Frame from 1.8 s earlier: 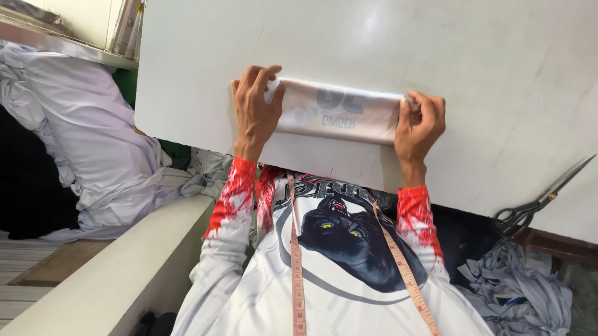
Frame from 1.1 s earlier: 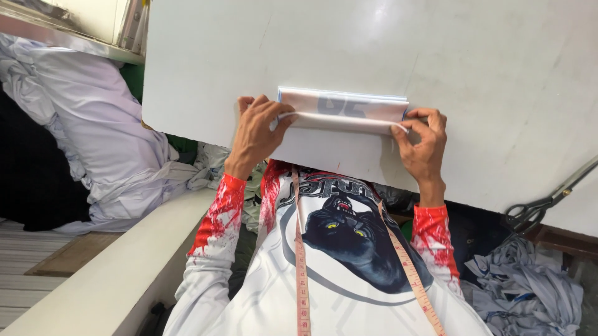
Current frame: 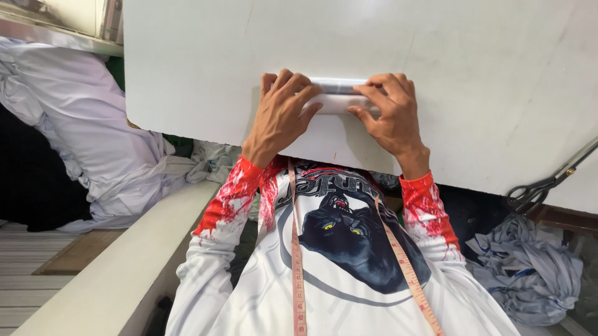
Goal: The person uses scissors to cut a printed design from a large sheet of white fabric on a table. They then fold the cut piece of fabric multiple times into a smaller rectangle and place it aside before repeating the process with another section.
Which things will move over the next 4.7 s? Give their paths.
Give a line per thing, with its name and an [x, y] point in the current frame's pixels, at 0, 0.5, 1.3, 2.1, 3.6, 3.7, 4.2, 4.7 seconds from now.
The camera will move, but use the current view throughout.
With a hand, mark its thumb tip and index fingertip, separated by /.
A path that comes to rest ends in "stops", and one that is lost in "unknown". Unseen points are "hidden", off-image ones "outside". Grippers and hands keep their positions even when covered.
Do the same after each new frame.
orange and white printed fabric: [336, 95] [339, 92] [334, 110] [346, 135] [396, 87] [393, 97] [399, 123] [409, 140]
left hand: [320, 103]/[319, 94] [321, 98]/[313, 93] [317, 123]/[314, 111] [337, 148]/[333, 143] [396, 113]/[382, 112] [391, 119]/[376, 127] [398, 140]/[377, 149] [403, 160]/[395, 163]
right hand: [351, 104]/[359, 94] [367, 90]/[371, 94] [335, 128]/[346, 117] [349, 141]/[354, 148] [414, 84]/[411, 70] [411, 85]/[415, 78] [419, 96]/[399, 79] [444, 112]/[420, 95]

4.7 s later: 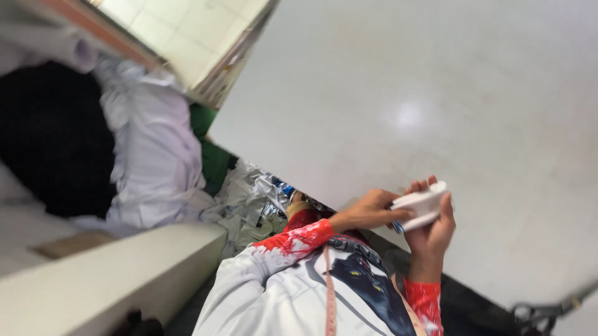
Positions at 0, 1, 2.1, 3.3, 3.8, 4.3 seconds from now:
orange and white printed fabric: [418, 206] [432, 234] [410, 205] [370, 145] [389, 155] [401, 192]
left hand: [410, 216]/[403, 220] [416, 242]/[410, 243] [382, 186]/[392, 194] [358, 143]/[368, 128] [374, 135]/[372, 138] [380, 159]/[371, 166]
right hand: [450, 193]/[432, 177] [453, 223]/[441, 203] [424, 194]/[431, 184] [388, 174]/[398, 172] [435, 169]/[430, 170] [469, 213]/[463, 212]

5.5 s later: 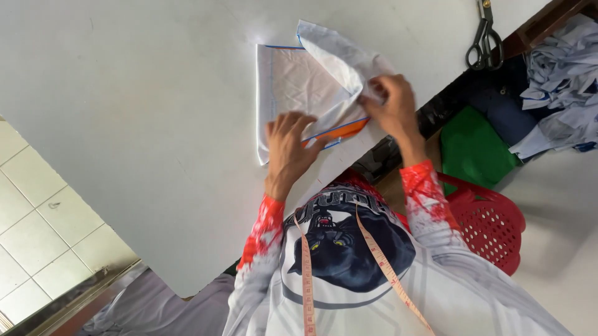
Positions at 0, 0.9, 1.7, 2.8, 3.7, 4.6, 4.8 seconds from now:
orange and white printed fabric: [318, 93] [306, 102] [268, 128] [253, 131] [270, 115] [269, 107] [265, 116]
left hand: [330, 141]/[315, 125] [330, 112]/[328, 113] [180, 225]/[170, 236] [139, 177]/[108, 174] [344, 97]/[326, 88] [407, 62]/[400, 45] [422, 76]/[418, 58]
right hand: [362, 96]/[372, 82] [332, 102]/[340, 92] [427, 54]/[429, 45] [409, 48]/[427, 29] outside outside outside

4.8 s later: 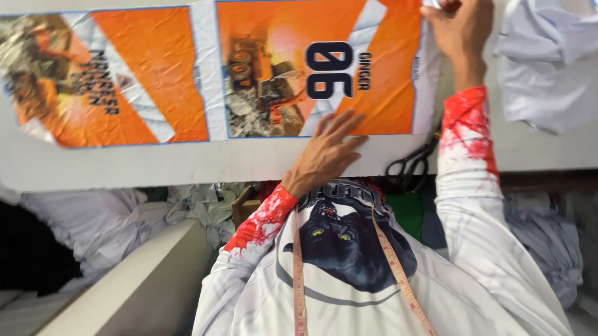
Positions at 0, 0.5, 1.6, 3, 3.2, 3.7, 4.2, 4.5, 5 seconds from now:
orange and white printed fabric: [215, 75] [216, 92] stops
black-handled tailor scissors: [420, 155] [420, 155] [432, 162] [270, 177] [264, 182] [267, 166] [265, 154] [272, 140] [267, 125]
left hand: [356, 154]/[363, 136] [271, 161]/[272, 158] [34, 149]/[27, 144] [49, 120]/outside [48, 119]/outside [46, 117]/outside [49, 120]/outside [47, 120]/outside [43, 119]/outside
right hand: [423, 6]/[445, 8] [449, 15]/[467, 1] [369, 187]/[392, 169] [218, 205]/[230, 176] [212, 210]/[227, 182] [206, 195]/[220, 169] [199, 182]/[215, 156] [205, 165]/[221, 141] [199, 148]/[217, 124]

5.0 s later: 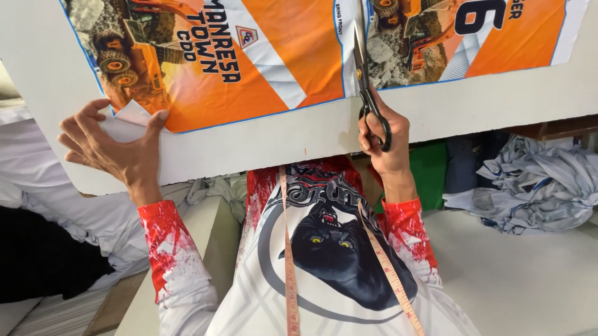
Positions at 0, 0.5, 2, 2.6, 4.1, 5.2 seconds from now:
orange and white printed fabric: [318, 51] [318, 51] [318, 51] [224, 50] [432, 65] [439, 32]
orange fabric panel printed Ginger 06: hidden hidden [472, 33] [554, 5] outside outside
black-handled tailor scissors: [363, 82] [362, 64] [361, 21] outside outside outside
left hand: [169, 108]/[108, 107] [169, 110]/[109, 109] [169, 112]/[109, 110] [144, 120]/[124, 114] [480, 18]/outside outside
right hand: [367, 117]/[369, 87] [366, 98]/[368, 69] [352, 40]/[364, 2] [478, 22]/outside [567, 44]/outside [543, 67]/[556, 62]

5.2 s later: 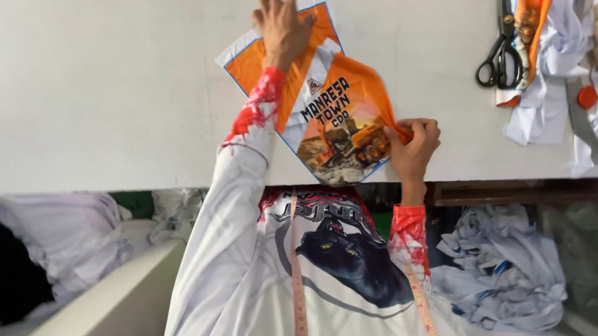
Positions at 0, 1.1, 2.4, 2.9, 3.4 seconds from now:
orange and white printed fabric: [320, 98] [315, 100] [342, 59] [353, 38] [302, 94]
left hand: [308, 19]/[298, 5] [236, 72]/[221, 63] unknown
right hand: [385, 127]/[400, 125] [400, 114]/[413, 106] [451, 74]/[464, 70] [476, 50]/[483, 49] [428, 110]/[436, 107]

